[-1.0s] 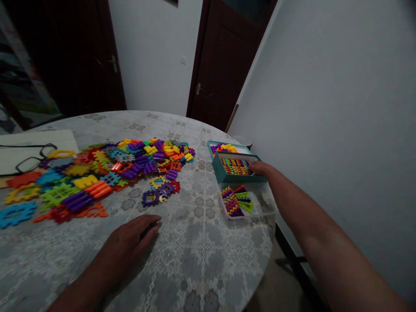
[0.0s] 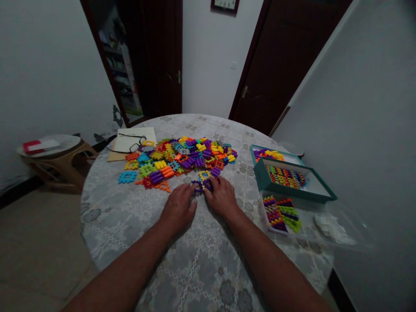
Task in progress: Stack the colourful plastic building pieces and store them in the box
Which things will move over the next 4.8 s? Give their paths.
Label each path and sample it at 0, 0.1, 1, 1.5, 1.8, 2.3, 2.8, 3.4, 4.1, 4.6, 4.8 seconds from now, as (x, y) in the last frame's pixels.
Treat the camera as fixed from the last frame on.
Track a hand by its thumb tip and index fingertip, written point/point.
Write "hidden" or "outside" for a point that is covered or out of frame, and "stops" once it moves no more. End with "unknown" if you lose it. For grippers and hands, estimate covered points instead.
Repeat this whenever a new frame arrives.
stack of purple and multicoloured building pieces: (198, 186) (201, 190) (199, 192) (202, 192) (211, 197) (196, 182) (204, 190) (208, 201) stops
left hand: (194, 201)/(197, 186) (196, 202)/(200, 187) (200, 192)/(203, 189) (200, 190)/(202, 190) (205, 199)/(208, 197) (195, 185)/(196, 184) (200, 193)/(202, 189) (205, 204)/(208, 198) (204, 208)/(208, 202) (205, 205)/(210, 194) (206, 207)/(212, 198)
right hand: (206, 190)/(210, 178) (206, 193)/(208, 182) (224, 194)/(221, 196) (220, 199)/(215, 196) (218, 200)/(217, 190) (213, 203)/(213, 192) (216, 202)/(214, 202) (218, 204)/(210, 199) (221, 203)/(222, 202) (221, 202)/(214, 199) (220, 204)/(212, 199)

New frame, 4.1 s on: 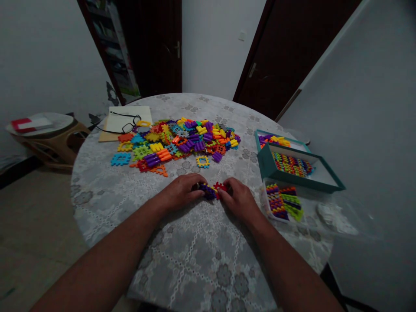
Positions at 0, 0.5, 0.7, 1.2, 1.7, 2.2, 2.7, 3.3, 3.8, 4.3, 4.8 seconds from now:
stack of purple and multicoloured building pieces: (207, 191) (210, 188) (209, 190) (203, 189) (203, 189) (211, 192) (211, 189) (213, 187) (212, 186) (210, 187) (221, 193)
yellow and blue square frame pieces: (203, 160) (203, 160) (203, 160) (203, 160) (209, 175) (223, 181) hidden hidden hidden hidden hidden
left hand: (203, 194)/(207, 189) (203, 191)/(209, 180) (204, 193)/(211, 184) (196, 193)/(201, 189) (198, 195)/(202, 189) (205, 195)/(209, 190) (205, 192)/(212, 186) (205, 192)/(214, 180) (204, 191)/(213, 180) (206, 192)/(212, 186) (210, 195)/(213, 182)
right hand: (220, 190)/(222, 189) (220, 189)/(214, 185) (219, 191)/(211, 186) (211, 175)/(207, 166) (211, 177)/(211, 177) (227, 182)/(225, 185) (216, 185)/(213, 188) (221, 185)/(215, 183) (211, 194)/(209, 181) (206, 193)/(211, 186) (218, 195)/(223, 190)

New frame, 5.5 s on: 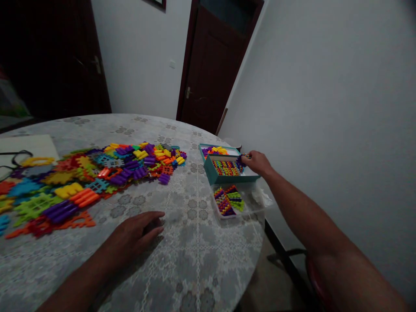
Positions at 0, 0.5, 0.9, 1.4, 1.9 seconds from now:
right hand: (242, 157)/(247, 160) (239, 170)/(245, 169) (237, 171)/(242, 172) (236, 171)/(242, 171) (239, 172)/(242, 172)

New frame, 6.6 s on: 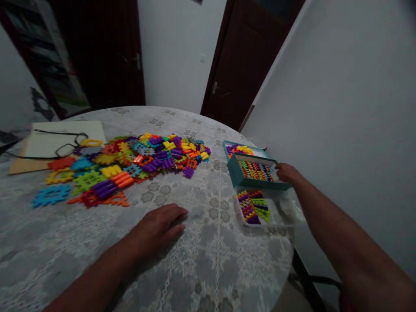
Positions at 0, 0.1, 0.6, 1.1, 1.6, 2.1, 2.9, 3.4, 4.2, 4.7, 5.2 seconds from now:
pile of colourful building pieces: (130, 163) (130, 163) (130, 163) (146, 162) (152, 163) (148, 169) (160, 169) (158, 167) (176, 166) (181, 165) (180, 165)
left hand: (180, 226)/(186, 219) (179, 227)/(186, 219) (133, 187)/(131, 172) (76, 181)/(61, 169) (111, 191)/(100, 179) (163, 216)/(157, 194) (133, 184)/(123, 165) (151, 177)/(143, 166) (173, 225)/(173, 197) (171, 224)/(170, 193) (170, 227)/(178, 201)
right hand: (272, 170)/(271, 168) (274, 164)/(271, 161) (172, 221)/(171, 202) (169, 228)/(167, 213) (167, 231)/(167, 211) (164, 231)/(168, 204) (189, 209)/(188, 190) (170, 225)/(175, 199) (186, 200)/(192, 181) (185, 200)/(191, 181) (191, 196)/(198, 177)

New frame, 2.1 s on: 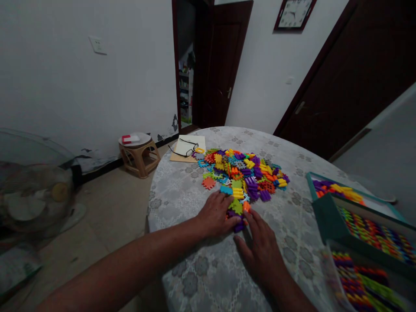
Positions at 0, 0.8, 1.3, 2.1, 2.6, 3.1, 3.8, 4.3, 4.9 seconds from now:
pile of colourful building pieces: (240, 178) (243, 180) (243, 177) (258, 182) (262, 182) (261, 182) (255, 179) (253, 178) (251, 178)
stack of lime green and multicoloured building pieces: hidden hidden hidden hidden hidden hidden hidden (285, 209) (258, 226)
left hand: (240, 221)/(237, 200) (220, 184)/(217, 167) (232, 184)/(227, 172) (246, 234)/(249, 209) (245, 232)/(250, 204) (246, 235)/(256, 215) (260, 228)/(265, 208) (267, 211)/(268, 200) (258, 220)/(259, 216)
right hand: (239, 235)/(246, 213) (262, 228)/(265, 208) (243, 233)/(251, 211) (259, 217)/(269, 201) (259, 217)/(268, 201) (265, 216)/(276, 200) (276, 216)/(288, 202) (283, 213)/(294, 201) (268, 235)/(264, 207)

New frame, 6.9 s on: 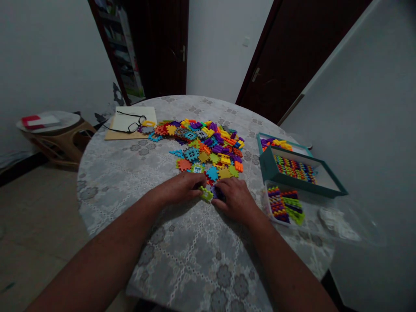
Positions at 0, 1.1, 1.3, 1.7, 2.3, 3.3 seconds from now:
right hand: (215, 198)/(215, 189) (218, 186)/(213, 189) (225, 179)/(224, 170) (226, 179)/(225, 172) (215, 190)/(212, 196) (215, 181)/(216, 175)

